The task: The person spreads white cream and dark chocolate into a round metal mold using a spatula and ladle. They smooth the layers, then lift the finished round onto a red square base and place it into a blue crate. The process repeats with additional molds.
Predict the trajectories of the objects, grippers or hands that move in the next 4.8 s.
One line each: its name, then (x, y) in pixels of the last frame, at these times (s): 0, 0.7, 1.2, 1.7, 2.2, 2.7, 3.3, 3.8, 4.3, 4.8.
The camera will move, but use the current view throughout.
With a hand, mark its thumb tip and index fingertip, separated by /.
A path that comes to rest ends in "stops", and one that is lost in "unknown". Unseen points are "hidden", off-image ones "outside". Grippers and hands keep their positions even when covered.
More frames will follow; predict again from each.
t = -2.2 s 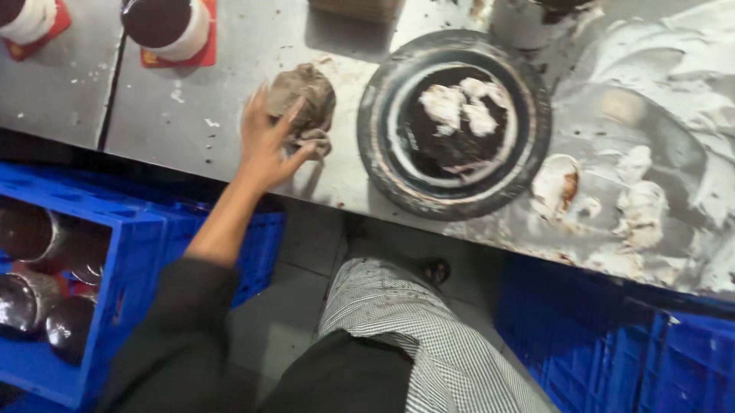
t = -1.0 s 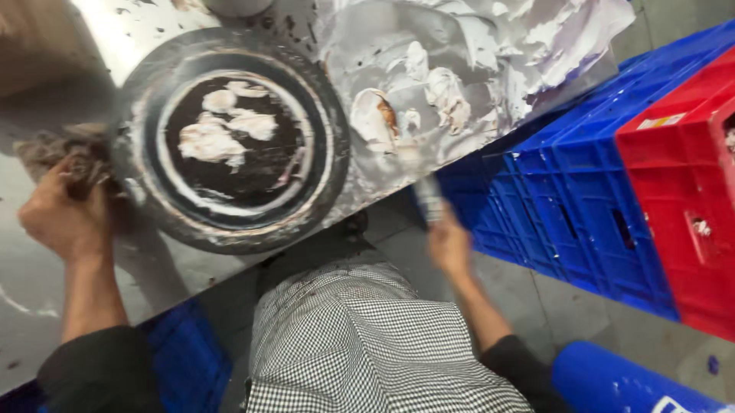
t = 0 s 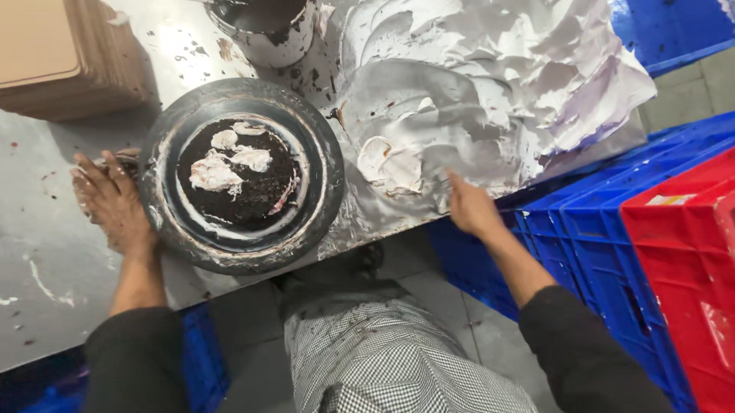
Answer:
brown cloth rag: (101, 178) (108, 201) stops
black-handled icing spatula: (442, 174) (387, 196) (464, 157) (453, 184) outside (578, 119) (457, 163) (420, 181) (446, 168) (433, 170)
left hand: (154, 170)/(101, 132) (191, 258)/(154, 228) (174, 330)/(122, 313) (188, 215)/(130, 177) (182, 221)/(125, 184) (204, 224)/(169, 234) (183, 223)/(138, 191) (190, 229)/(136, 208) (179, 243)/(114, 227) (163, 217)/(133, 191)
right hand: (465, 190)/(461, 164) (411, 242)/(411, 214) (487, 252)/(479, 194) (466, 238)/(469, 205) (673, 24)/outside (607, 133)/(571, 111) (493, 209)/(476, 174) (417, 202)/(425, 168) (453, 191)/(451, 157) (444, 192)/(447, 164)

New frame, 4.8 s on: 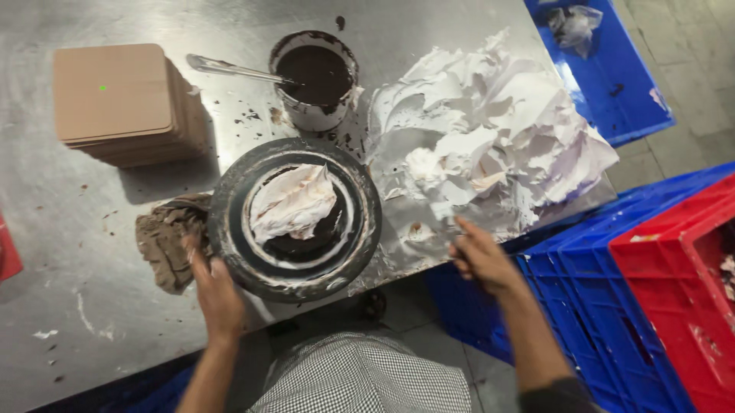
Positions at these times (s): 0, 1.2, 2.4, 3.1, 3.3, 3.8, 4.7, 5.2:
black-handled icing spatula: (448, 218) (373, 190) (360, 224) (345, 257) (345, 262) (518, 208) (477, 237) (356, 180)
round metal turntable: (295, 219) (306, 216) (304, 212) (304, 217) (303, 220) (289, 216) (290, 215) (306, 203)
round cake with cream: (295, 209) (305, 203) (304, 199) (304, 214) (306, 219) (295, 210) (286, 205) (313, 196)
left hand: (215, 256)/(188, 232) (261, 282)/(271, 275) (208, 196)/(232, 216) (316, 343)/(324, 329) (305, 357)/(311, 341) (291, 364)/(297, 349) (327, 290)/(325, 272) (256, 263)/(256, 241)
right hand: (459, 237)/(459, 214) (405, 246)/(380, 215) (402, 261)/(371, 228) (382, 317)/(359, 272) (377, 325)/(356, 279) (519, 243)/(515, 208) (481, 251)/(481, 222) (419, 194)/(390, 189)

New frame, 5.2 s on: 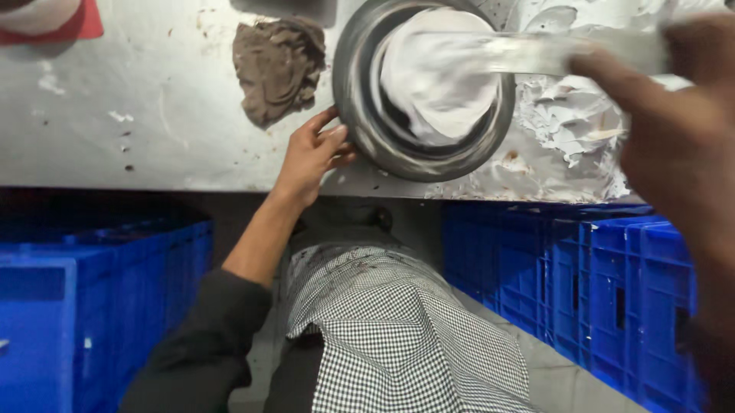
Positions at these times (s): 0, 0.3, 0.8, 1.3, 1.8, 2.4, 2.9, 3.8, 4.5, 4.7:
black-handled icing spatula: (551, 54) (471, 59) (480, 22) (481, 54) (489, 13) (515, 94) (485, 22) (507, 38) (488, 86) (486, 90)
left hand: (345, 130)/(344, 109) (378, 147)/(376, 136) (381, 146)/(374, 131) (371, 136)/(365, 119) (392, 158)/(385, 145) (361, 132)/(357, 120) (365, 146)/(360, 133) (374, 150)/(366, 134) (364, 135)/(343, 109) (374, 150)/(338, 122)
right hand: (621, 95)/(601, 74) (462, 94)/(439, 70) (461, 68)/(428, 44) (505, 85)/(463, 72) (480, 71)/(455, 51) (471, 104)/(436, 91) (478, 81)/(450, 68) (484, 82)/(441, 70) (533, 81)/(477, 77) (518, 84)/(469, 72)

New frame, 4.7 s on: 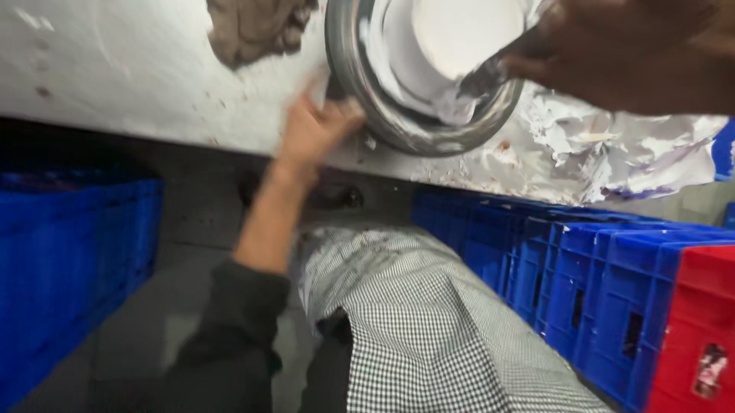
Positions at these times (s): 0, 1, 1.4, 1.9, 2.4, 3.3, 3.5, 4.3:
black-handled icing spatula: (511, 60) (565, 168) (507, 197) (511, 227) (480, 153) (528, 130) (467, 115) (481, 117)
round metal turntable: (425, 52) (390, 72) (390, 72) (394, 66) (404, 58) (402, 60) (401, 62) (426, 60)
round cake with cream: (454, 34) (404, 56) (404, 56) (402, 49) (412, 46) (410, 51) (411, 54) (433, 56)
left hand: (363, 117)/(324, 79) (269, 63)/(242, 11) (260, 18)/outside (289, 73)/(293, 56) (382, 164)/(388, 169) (297, 68)/(300, 53) (296, 58)/(306, 52) (395, 198)/(407, 173)
right hand: (550, 57)/(494, 34) (561, 191)/(569, 156) (498, 227)/(497, 211) (507, 267)/(502, 253) (492, 189)/(489, 165) (525, 206)/(543, 163) (487, 182)/(487, 128) (486, 198)/(497, 142)

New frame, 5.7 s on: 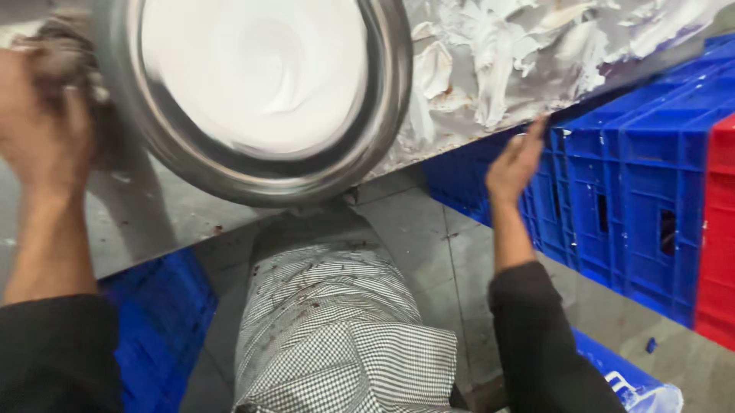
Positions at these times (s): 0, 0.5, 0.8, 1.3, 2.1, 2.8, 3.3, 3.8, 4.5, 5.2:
brown cloth rag: (60, 57) (55, 197) (48, 264) (173, 226) (1, 140) stops
black-handled icing spatula: (554, 101) (464, 138) (479, 196) (151, 233) outside (3, 195) (32, 132) (69, 141) (106, 158) (33, 124)
round metal turntable: (253, 63) (253, 63) (253, 63) (253, 63) (253, 63) (253, 63) (253, 63) (275, 55) stops
round cake with cream: (255, 52) (255, 52) (255, 52) (255, 52) (255, 52) (255, 52) (255, 52) (266, 26) (271, 26) (275, 28)
long metal ladle: hidden hidden hidden outside outside outside outside outside (415, 17) outside
left hand: (70, 92)/(52, 55) outside/(14, 185) (2, 274)/(13, 238) (182, 222)/(162, 211) (207, 199)/(190, 112) (174, 217)/(161, 180) (193, 177)/(177, 139) (219, 169)/(213, 135) (240, 180)/(234, 146) (215, 193)/(235, 185)
right hand: (512, 132)/(546, 102) (471, 162)/(466, 167) (484, 207)/(478, 216) (252, 224)/(248, 205) (338, 100)/(295, 81) outside outside outside (510, 66)/(495, 17) outside

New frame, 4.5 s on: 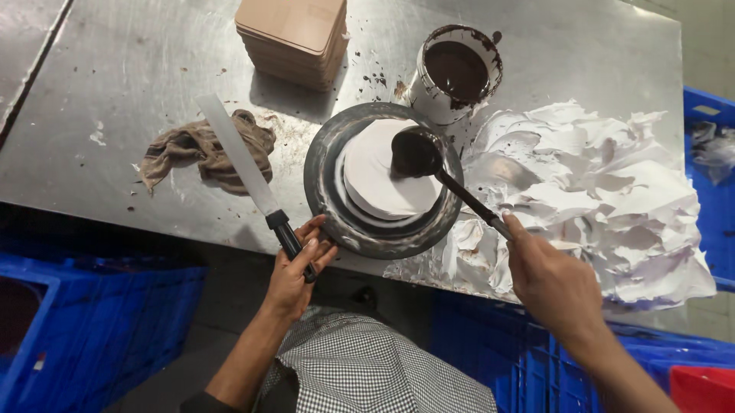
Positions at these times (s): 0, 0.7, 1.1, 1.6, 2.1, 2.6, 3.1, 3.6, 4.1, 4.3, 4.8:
black-handled icing spatula: (257, 186) (242, 154) (450, 199) (418, 210) (413, 223) (411, 222) (412, 192) (512, 235) (420, 226) (414, 220) (401, 235)
long metal ladle: (465, 197) (457, 104) (402, 25) hidden hidden hidden hidden hidden hidden hidden hidden
left hand: (313, 239)/(321, 220) (292, 238)/(305, 241) (307, 221)/(303, 209) (309, 162)/(308, 164) (346, 265)/(357, 268) (338, 264)/(344, 262) (301, 206)/(304, 197) (391, 292)/(399, 278) (401, 260)/(421, 228) (398, 252)/(412, 217) (391, 264)/(402, 228)
right hand: (515, 251)/(512, 220) (461, 127)/(448, 119) (427, 250)/(432, 218) (435, 276)/(433, 229) (430, 292)/(429, 242) (428, 288)/(428, 239) (449, 240)/(438, 211) (500, 264)/(517, 225) (393, 268)/(433, 209) (385, 252)/(424, 198) (372, 263)/(410, 212)

